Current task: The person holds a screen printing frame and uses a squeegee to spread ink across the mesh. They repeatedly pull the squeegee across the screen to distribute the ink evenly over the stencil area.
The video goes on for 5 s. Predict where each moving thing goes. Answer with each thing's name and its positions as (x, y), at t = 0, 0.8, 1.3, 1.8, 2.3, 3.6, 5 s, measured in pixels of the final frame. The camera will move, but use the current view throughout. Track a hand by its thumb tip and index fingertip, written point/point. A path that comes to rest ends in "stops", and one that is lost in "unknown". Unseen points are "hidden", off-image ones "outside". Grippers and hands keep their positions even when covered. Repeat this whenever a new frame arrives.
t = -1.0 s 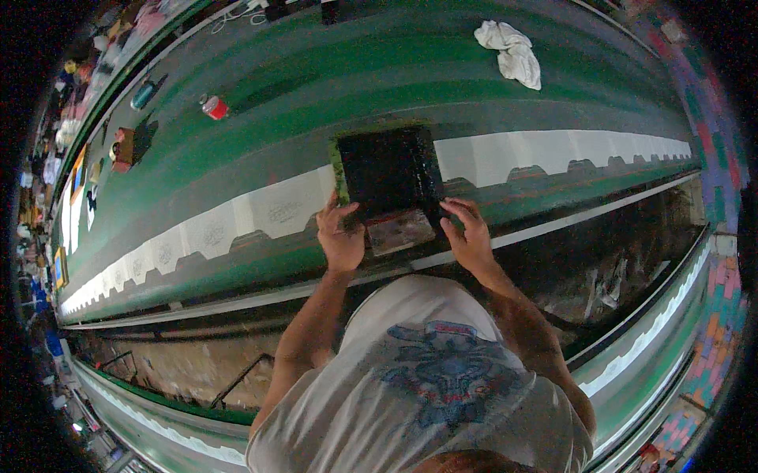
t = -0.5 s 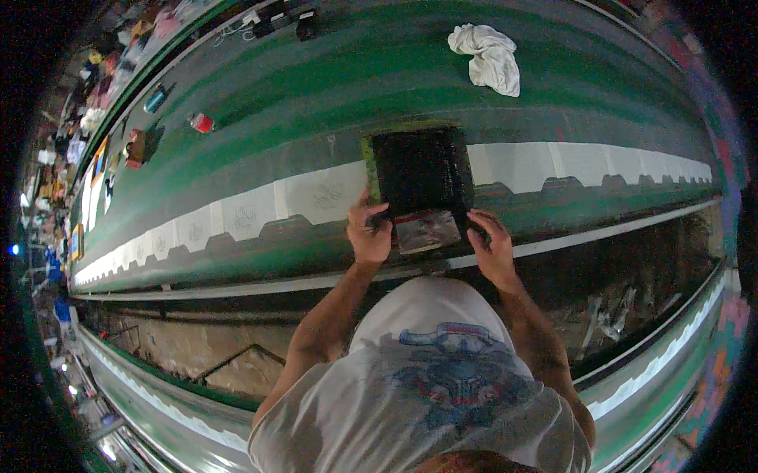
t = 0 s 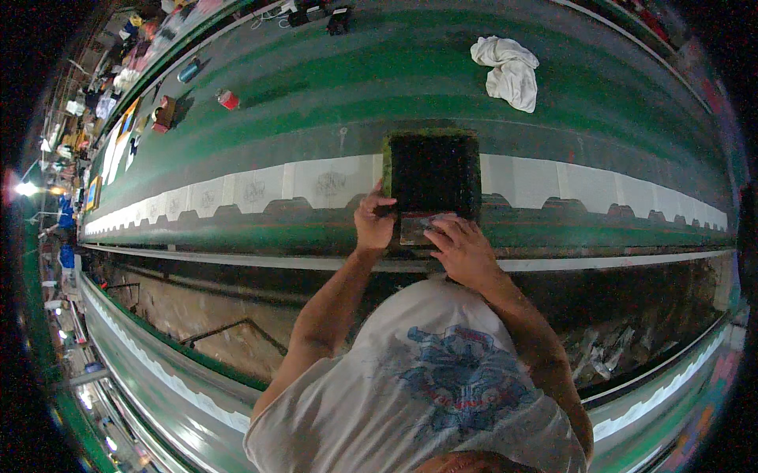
black screen printing frame with green edges: (432, 187) (438, 190) (437, 189) (439, 182) (516, 189) (525, 191) (590, 195)
small flat squeegee: (428, 229) (436, 146) (432, 216) (434, 232) (519, 235) (525, 201) (599, 235)
left hand: (390, 215)/(392, 202) (395, 209)/(395, 197) (396, 211)/(397, 196) (399, 217)/(404, 198) (479, 218)/(487, 201) (492, 223)/(500, 210) (565, 221)/(570, 207)
right hand: (437, 254)/(431, 232) (449, 154)/(436, 143) (450, 229)/(427, 208) (456, 248)/(443, 230) (533, 254)/(527, 234) (543, 216)/(524, 194) (609, 251)/(613, 235)

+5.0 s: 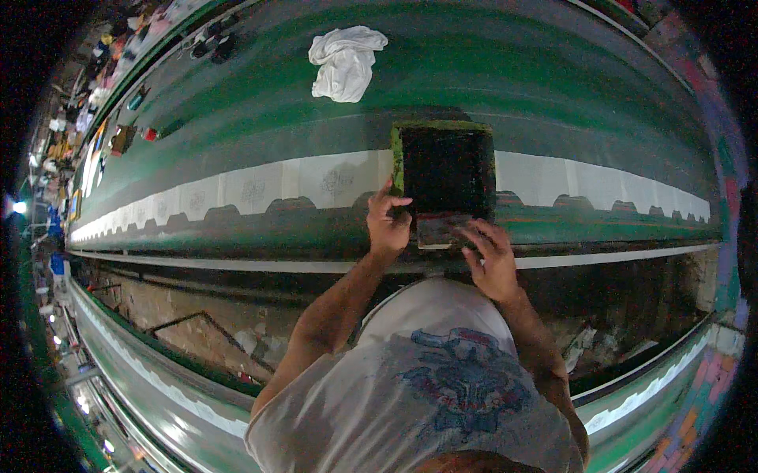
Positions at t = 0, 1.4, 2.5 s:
black screen printing frame with green edges: (443, 181) (447, 180) (528, 182)
small flat squeegee: (444, 231) (443, 218) (527, 228)
left hand: (407, 215)/(407, 198) (405, 208)/(405, 188) (486, 211)/(494, 197)
right hand: (466, 250)/(466, 230) (461, 233)/(438, 210) (557, 236)/(559, 222)

